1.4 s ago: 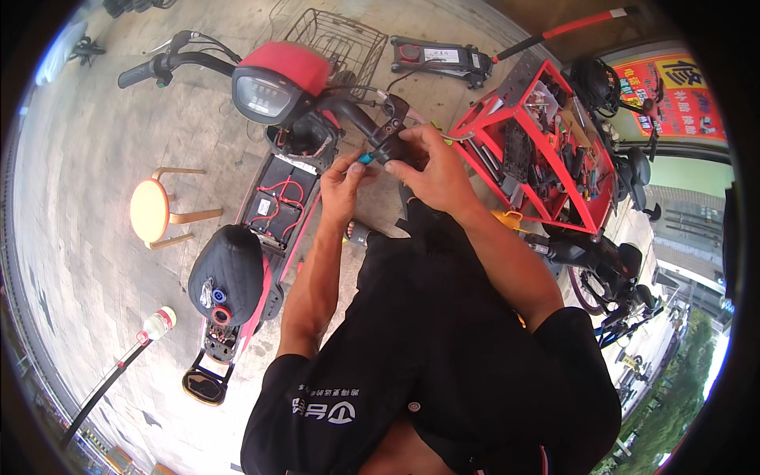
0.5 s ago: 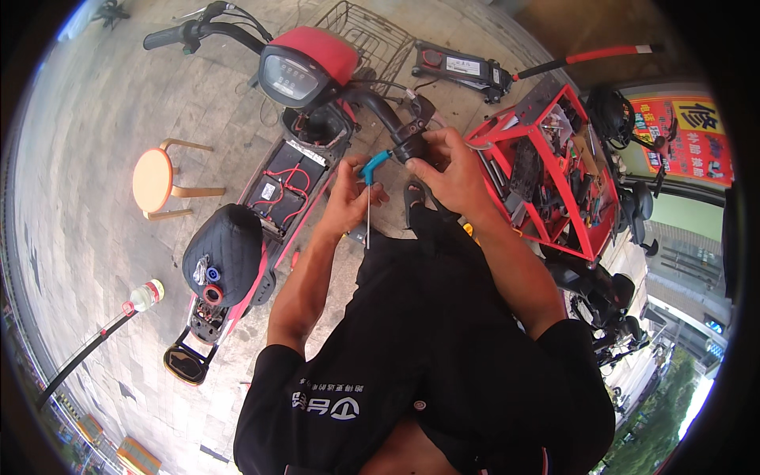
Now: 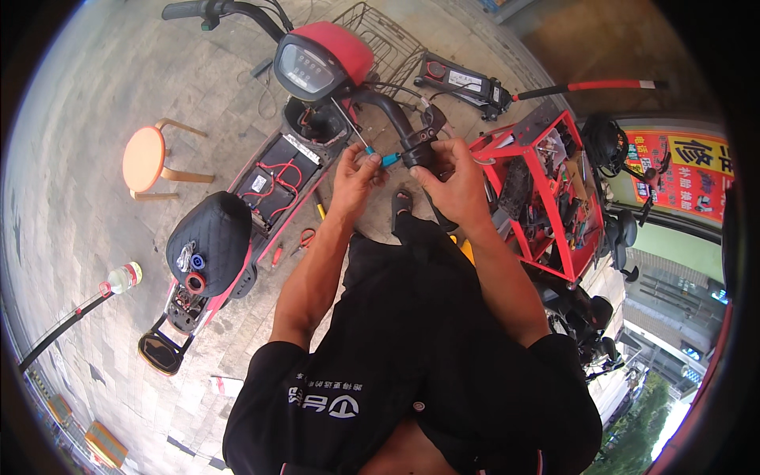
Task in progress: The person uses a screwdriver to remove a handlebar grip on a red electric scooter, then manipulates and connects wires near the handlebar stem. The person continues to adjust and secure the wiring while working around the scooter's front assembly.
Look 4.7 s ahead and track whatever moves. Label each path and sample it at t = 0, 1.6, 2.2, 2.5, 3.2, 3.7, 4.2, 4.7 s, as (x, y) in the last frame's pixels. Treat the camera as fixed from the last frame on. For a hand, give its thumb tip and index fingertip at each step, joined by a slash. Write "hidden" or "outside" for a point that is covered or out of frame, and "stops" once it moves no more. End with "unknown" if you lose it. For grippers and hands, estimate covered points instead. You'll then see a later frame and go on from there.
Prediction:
teal T-handle hex screwdriver: (379, 159) (342, 188) (359, 176) (367, 170) (373, 168) (364, 164) (374, 160) (373, 169)
left hand: (373, 154)/(370, 144) (349, 193)/(355, 180) (359, 179)/(374, 172) (367, 173)/(381, 166) (375, 171)/(384, 168) (364, 171)/(379, 161) (373, 160)/(387, 158) (381, 180)/(366, 156)
right hand: (418, 172)/(436, 151) (429, 167)/(446, 142) (448, 161)/(464, 136) (458, 165)/(473, 139) (460, 168)/(480, 140) (463, 170)/(478, 141) (459, 169)/(475, 141) (455, 171)/(470, 142)

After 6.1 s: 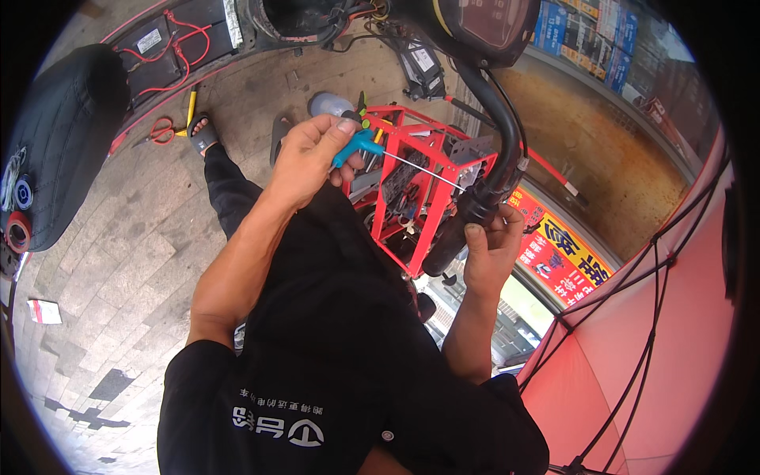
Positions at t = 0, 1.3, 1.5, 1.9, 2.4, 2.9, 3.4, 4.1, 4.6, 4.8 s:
teal T-handle hex screwdriver: (360, 144) (333, 125) (324, 121) hidden hidden hidden hidden (313, 122) (297, 101) (309, 110)
left hand: (346, 123)/(361, 135) (311, 115)/(325, 113) (305, 118)/(321, 112) (443, 218)/(435, 167) (418, 205)/(411, 163) (423, 210)/(413, 162) (443, 191)/(439, 139) (445, 194)/(466, 193) (436, 184)/(463, 190) (442, 187)/(466, 192)
right hand: (468, 225)/(496, 205) (346, 135)/(326, 128) (339, 121)/(316, 122) (343, 109)/(310, 117) (288, 100)/(260, 118) (311, 153)/(271, 130) (365, 134)/(320, 99) (332, 121)/(328, 95) (324, 98)/(317, 78) (330, 111)/(328, 88)

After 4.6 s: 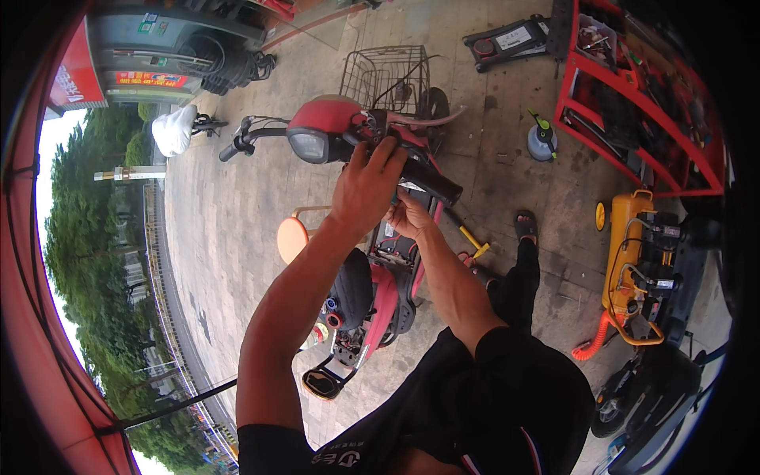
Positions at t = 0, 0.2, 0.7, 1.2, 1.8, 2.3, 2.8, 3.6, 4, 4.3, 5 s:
teal T-handle hex screwdriver: (395, 202) (398, 200) hidden hidden hidden hidden (409, 174) (411, 242) (412, 161) stops
left hand: (389, 174)/(400, 152) (390, 172)/(401, 150) (390, 173)/(401, 151) (392, 176)/(403, 150) (395, 176)/(404, 151) (397, 174)/(407, 148) (385, 198)/(375, 175) (406, 235)/(418, 223) (407, 164)/(411, 157) (409, 155)/(411, 148) (410, 161)/(407, 154)
right hand: (403, 188)/(390, 187) (405, 190)/(394, 186) (401, 189)/(394, 197) (398, 184)/(397, 190) (393, 191)/(393, 185) (391, 190)/(390, 179) (403, 197)/(400, 187) (432, 261)/(405, 253) (410, 149)/(383, 121) (421, 142)/(386, 115) (402, 159)/(387, 106)

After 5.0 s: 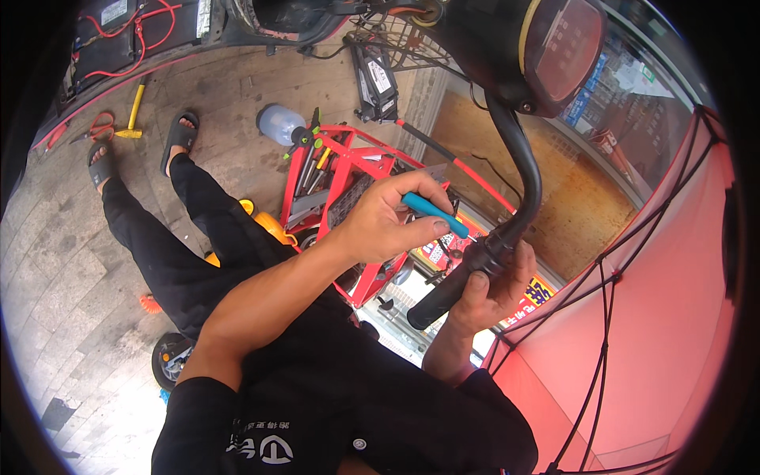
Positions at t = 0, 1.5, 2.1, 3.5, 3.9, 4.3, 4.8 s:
teal T-handle hex screwdriver: (430, 213) (433, 222) (428, 220) (402, 182) (396, 178) (393, 175) (389, 166)
left hand: (441, 231)/(444, 212) (442, 240)/(445, 228) (441, 201)/(433, 222) (411, 187)/(403, 168) (413, 156)/(374, 203) (405, 147)/(387, 180) (418, 148)/(382, 171)
right hand: (477, 277)/(519, 240) (474, 273)/(518, 238) (463, 265)/(505, 236) (460, 244)/(498, 229) stops

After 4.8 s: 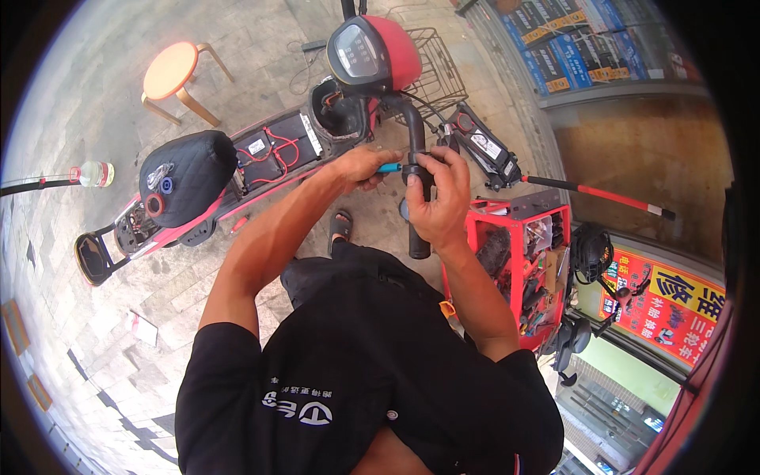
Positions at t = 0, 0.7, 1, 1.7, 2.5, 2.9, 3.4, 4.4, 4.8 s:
teal T-handle hex screwdriver: (388, 169) (387, 167) (386, 169) (395, 167) (373, 191) (392, 178) (409, 170) (418, 175) (421, 175)
left hand: (400, 151)/(387, 174) (389, 144)/(383, 167) (392, 148)/(386, 167) (404, 152)/(385, 169) (372, 200)/(376, 192) (387, 183)/(389, 175) (404, 180)/(407, 167) (409, 187)/(414, 188) (415, 184)/(419, 188)
right hand: (415, 179)/(423, 158) (414, 177)/(422, 157) (413, 177)/(421, 157) (427, 181)/(440, 156) (436, 190)/(421, 187) (440, 191)/(471, 174) (444, 188)/(478, 164) (444, 191)/(480, 167) (446, 195)/(478, 167)

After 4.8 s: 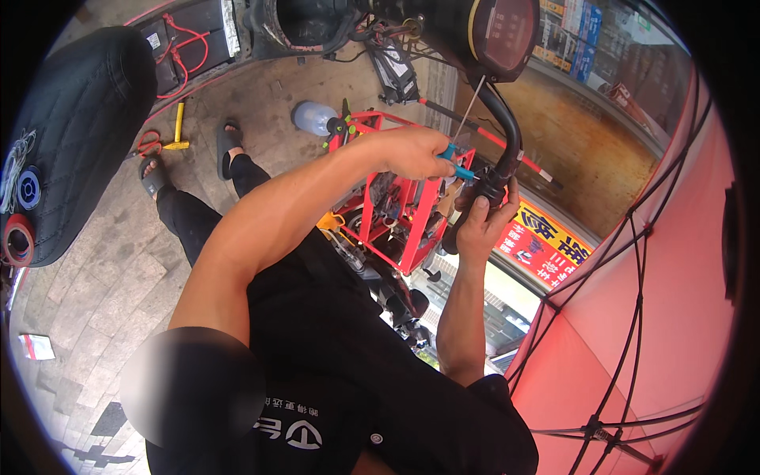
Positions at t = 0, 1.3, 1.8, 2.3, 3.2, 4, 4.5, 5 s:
teal T-handle hex screwdriver: (455, 163) (432, 150) (324, 264) (399, 228) hidden hidden hidden hidden
thin black cable with connector: hidden hidden hidden (425, 49) hidden (375, 84) (374, 56) (385, 52)
left hand: (451, 173)/(444, 171) (431, 161)/(427, 158) (331, 271)/(324, 272) (312, 196)/(301, 195) (449, 143)/(442, 127) (408, 127)/(395, 110) (393, 129)/(379, 119) (409, 107)/(392, 111)
right hand: (481, 197)/(509, 178) (461, 187)/(500, 170) (339, 259)/(333, 251) (408, 234)/(402, 233) (404, 176)/(400, 169) (427, 78)/(422, 84) (398, 80)/(386, 70) (426, 68)/(405, 61)

